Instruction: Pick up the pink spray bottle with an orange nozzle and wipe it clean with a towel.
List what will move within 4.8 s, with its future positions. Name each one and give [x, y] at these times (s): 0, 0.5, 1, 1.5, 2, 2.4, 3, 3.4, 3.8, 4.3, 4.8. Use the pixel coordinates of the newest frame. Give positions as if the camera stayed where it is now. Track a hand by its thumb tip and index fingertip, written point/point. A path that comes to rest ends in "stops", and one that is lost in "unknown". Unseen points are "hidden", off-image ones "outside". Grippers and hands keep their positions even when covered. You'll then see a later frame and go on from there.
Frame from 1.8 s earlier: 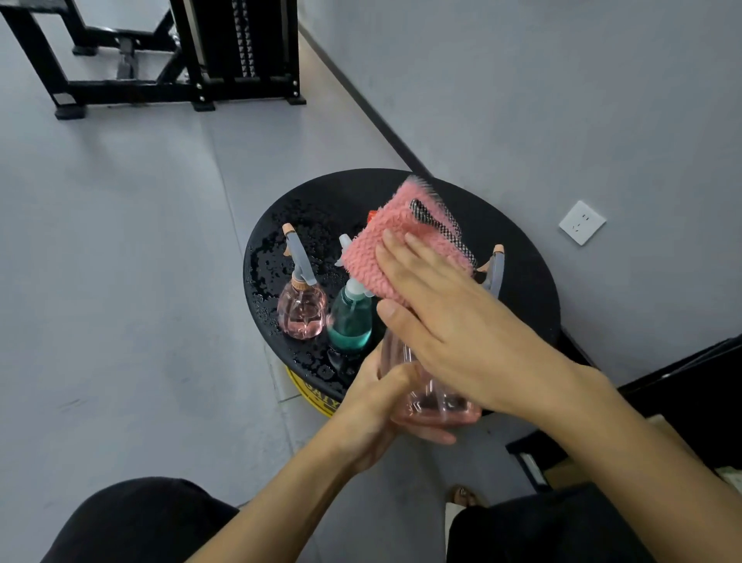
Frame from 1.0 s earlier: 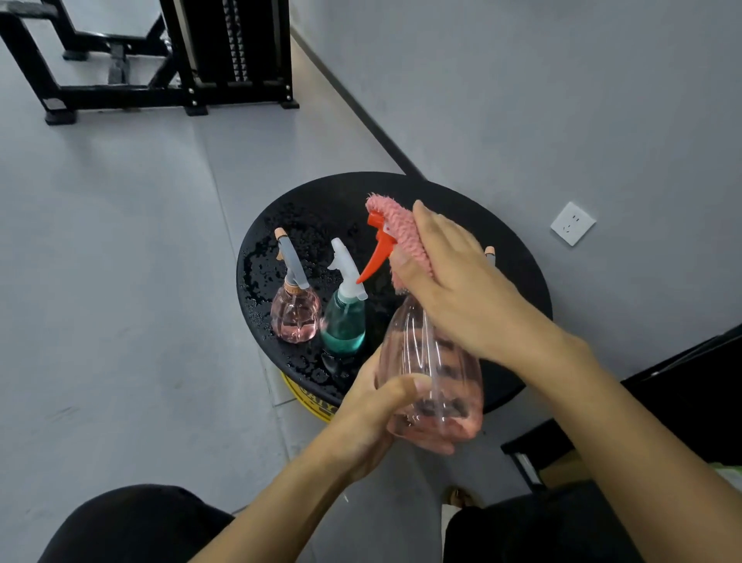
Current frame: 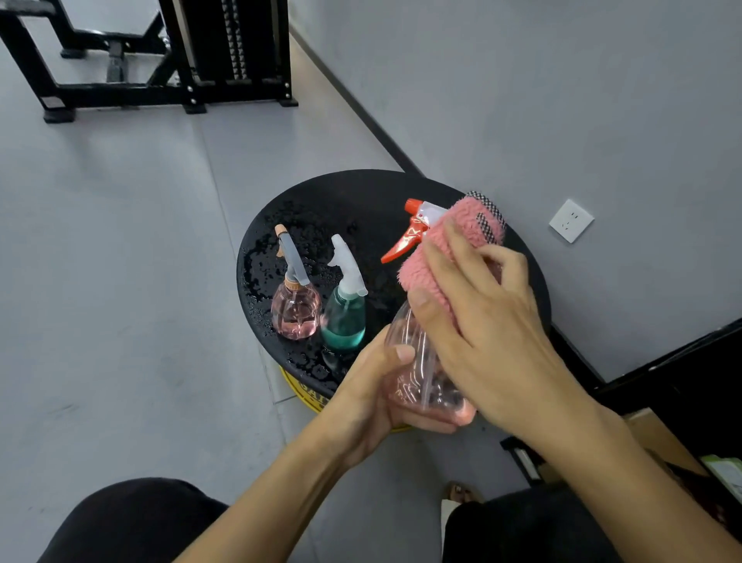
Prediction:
pink spray bottle with orange and white nozzle: [424, 346] [409, 332] [391, 328] [398, 327] [395, 325] [404, 326] [400, 326] [395, 328] [372, 341] [380, 333] [387, 331]
pink towel: [450, 246] [435, 269] [410, 282] [417, 263] [409, 263] [413, 251] [412, 250] [407, 263] [387, 279] [398, 283] [389, 278]
left hand: [428, 357]/[445, 320] [404, 343]/[443, 330] [382, 323]/[411, 304] [394, 328]/[425, 311] [405, 351]/[434, 331] [409, 339]/[436, 317] [406, 331]/[436, 323] [388, 329]/[430, 325] [366, 308]/[396, 330] [358, 317]/[405, 321] [362, 313]/[410, 320]
right hand: [419, 286]/[420, 228] [404, 318]/[435, 244] [391, 381]/[402, 297] [410, 305]/[421, 238] [399, 319]/[410, 244] [409, 283]/[419, 222] [409, 291]/[417, 224] [395, 309]/[410, 231] [369, 362]/[378, 272] [388, 366]/[407, 271] [414, 332]/[397, 281]

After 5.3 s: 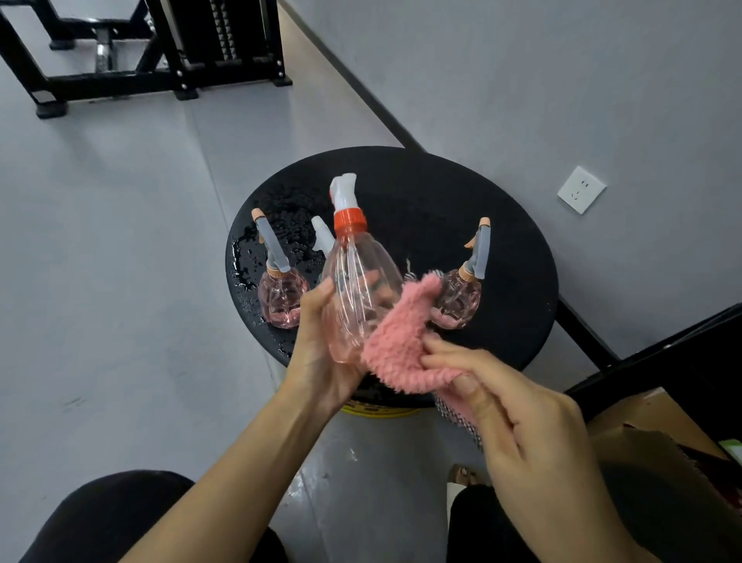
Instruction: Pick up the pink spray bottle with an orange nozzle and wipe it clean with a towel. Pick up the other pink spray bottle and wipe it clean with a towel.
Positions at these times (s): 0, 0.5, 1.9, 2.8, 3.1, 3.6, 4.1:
pink spray bottle with orange and white nozzle: [359, 290] [395, 302] [396, 296] stops
pink spray bottle with grey and peach nozzle: [460, 288] [460, 288] [460, 288] [465, 285] [472, 300] [470, 296] [474, 310]
pink towel: [412, 342] [485, 322] [500, 330] [530, 336] [537, 335] [543, 332] [566, 304]
left hand: [343, 275]/[380, 274] [414, 329]/[408, 310] [398, 322]/[386, 273] [477, 321]/[457, 265] [478, 333]/[462, 276] [471, 339]/[463, 288] [487, 349]/[475, 304]
right hand: [455, 369]/[421, 357] [518, 294]/[491, 289] [528, 308]/[506, 303] [562, 312]/[540, 308] [571, 312]/[547, 310] [578, 306]/[554, 304] [608, 280]/[587, 272]

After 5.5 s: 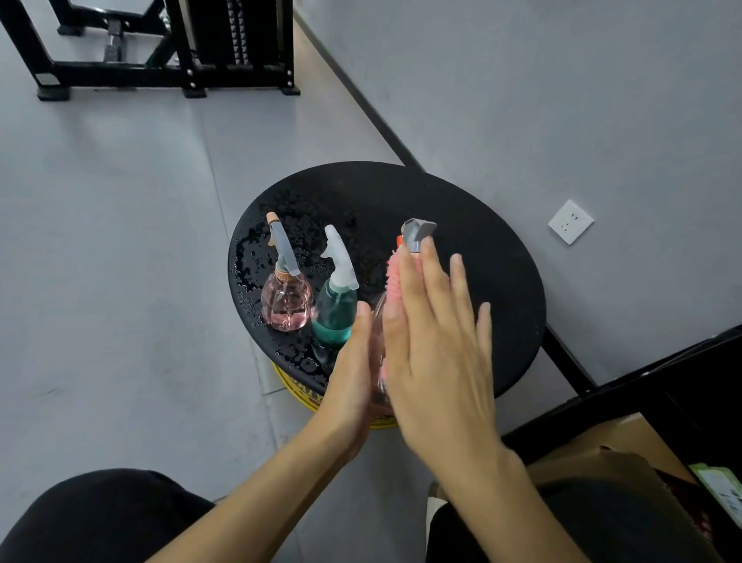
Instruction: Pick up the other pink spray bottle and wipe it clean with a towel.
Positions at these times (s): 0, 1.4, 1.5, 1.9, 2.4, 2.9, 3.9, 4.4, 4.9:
pink spray bottle with grey and peach nozzle: [383, 331] [403, 316] [401, 316] [396, 315] [396, 319] [386, 331] [393, 352] [403, 358] [395, 352]
pink towel: [395, 279] [415, 310] [400, 298] [414, 316] [406, 310] [405, 314] [405, 282] [420, 275] [413, 287]
left hand: [370, 300]/[423, 293] [374, 316]/[418, 326] [372, 310]/[412, 301] [373, 322]/[422, 343] [371, 314]/[421, 304] [396, 316]/[425, 307] [379, 315]/[427, 322] [380, 322]/[438, 342] [390, 324]/[437, 335]
right hand: [396, 297]/[406, 237] [378, 377]/[375, 293] [394, 323]/[390, 255] [362, 387]/[382, 301] [375, 365]/[393, 285] [395, 355]/[410, 282] [409, 297]/[422, 230] [429, 274]/[452, 213] [410, 293]/[426, 227]

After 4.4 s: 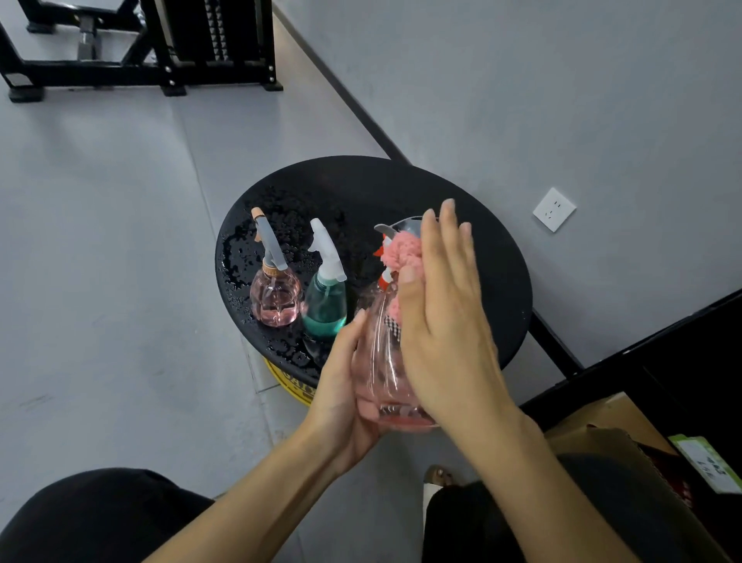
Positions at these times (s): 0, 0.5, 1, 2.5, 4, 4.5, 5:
pink spray bottle with grey and peach nozzle: [388, 342] [382, 337] [381, 338] [369, 319] [394, 326] [399, 330] [403, 330]
pink towel: [402, 261] [397, 273] [392, 281] [391, 299] [413, 212] [405, 216] [411, 215]
left hand: [366, 309]/[423, 326] [376, 311]/[422, 320] [372, 310]/[422, 313] [349, 300]/[398, 304] [391, 322]/[435, 322] [383, 319]/[435, 323] [395, 321]/[440, 319]
right hand: [411, 260]/[432, 200] [393, 279]/[407, 214] [399, 288]/[403, 225] [356, 355]/[362, 275] [394, 240]/[410, 186] [385, 238]/[392, 188] [404, 227]/[422, 179]

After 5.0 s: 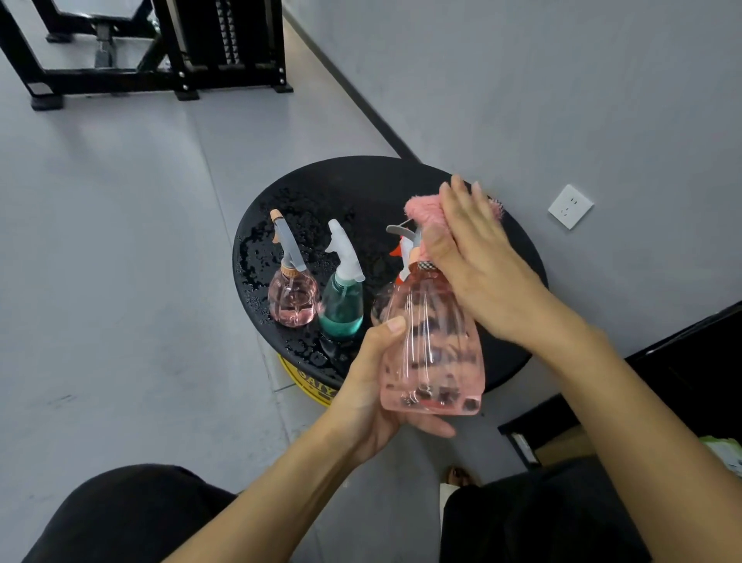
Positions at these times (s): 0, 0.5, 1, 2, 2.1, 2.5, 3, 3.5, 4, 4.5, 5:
pink towel: [435, 215] [428, 222] [435, 220] [415, 221] [418, 223] [425, 216] [427, 226] [424, 225] [421, 230] [435, 219] [432, 225]
left hand: [424, 322]/[465, 319] [420, 321]/[468, 325] [408, 319]/[460, 320] [412, 324]/[455, 320] [412, 328]/[458, 330] [408, 325]/[454, 315] [419, 327]/[461, 324] [425, 337]/[452, 325] [442, 361]/[446, 326] [429, 357]/[444, 318] [435, 365]/[441, 327]
right hand: [430, 227]/[443, 179] [409, 235]/[411, 188] [400, 233]/[399, 191] [416, 228]/[416, 185] [420, 225]/[426, 184] [438, 231]/[441, 184] [435, 227]/[442, 183] [408, 233]/[417, 180] [411, 233]/[412, 187] [433, 240]/[441, 188] [431, 247]/[439, 199]

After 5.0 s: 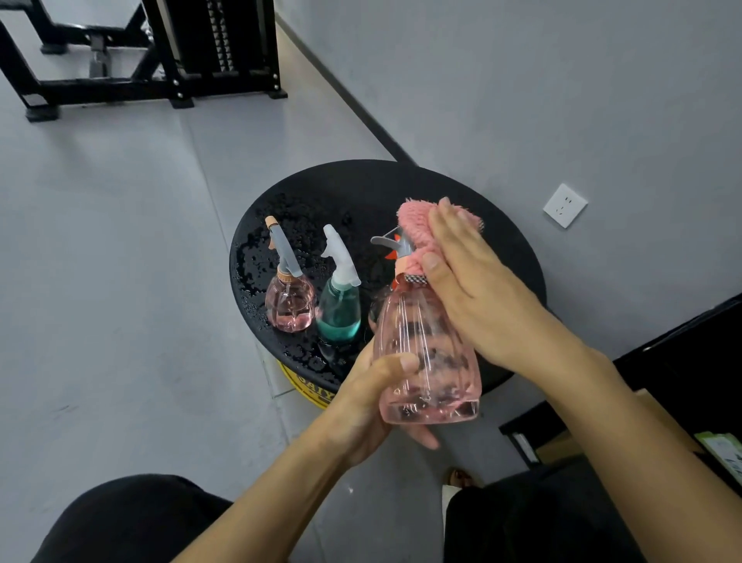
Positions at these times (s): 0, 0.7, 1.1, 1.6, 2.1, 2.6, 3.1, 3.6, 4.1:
pink spray bottle with grey and peach nozzle: [424, 339] [415, 349] [420, 344] [422, 343] [419, 343] [424, 350] [409, 340] [394, 324] [402, 309]
pink towel: [424, 229] [410, 238] [417, 237] [414, 234] [411, 233] [414, 247] [413, 280] [404, 295] [393, 298]
left hand: [429, 369]/[436, 330] [427, 364]/[432, 328] [426, 362]/[437, 332] [423, 363]/[437, 332] [427, 363]/[434, 315] [429, 362]/[439, 326] [414, 352]/[431, 328] [384, 311]/[423, 302] [359, 288]/[421, 293]
right hand: [424, 251]/[431, 202] [398, 277]/[379, 230] [389, 261]/[386, 215] [410, 262]/[405, 210] [401, 267]/[396, 213] [378, 297]/[384, 227] [412, 327]/[387, 271] [384, 341]/[395, 252] [386, 339]/[388, 261]

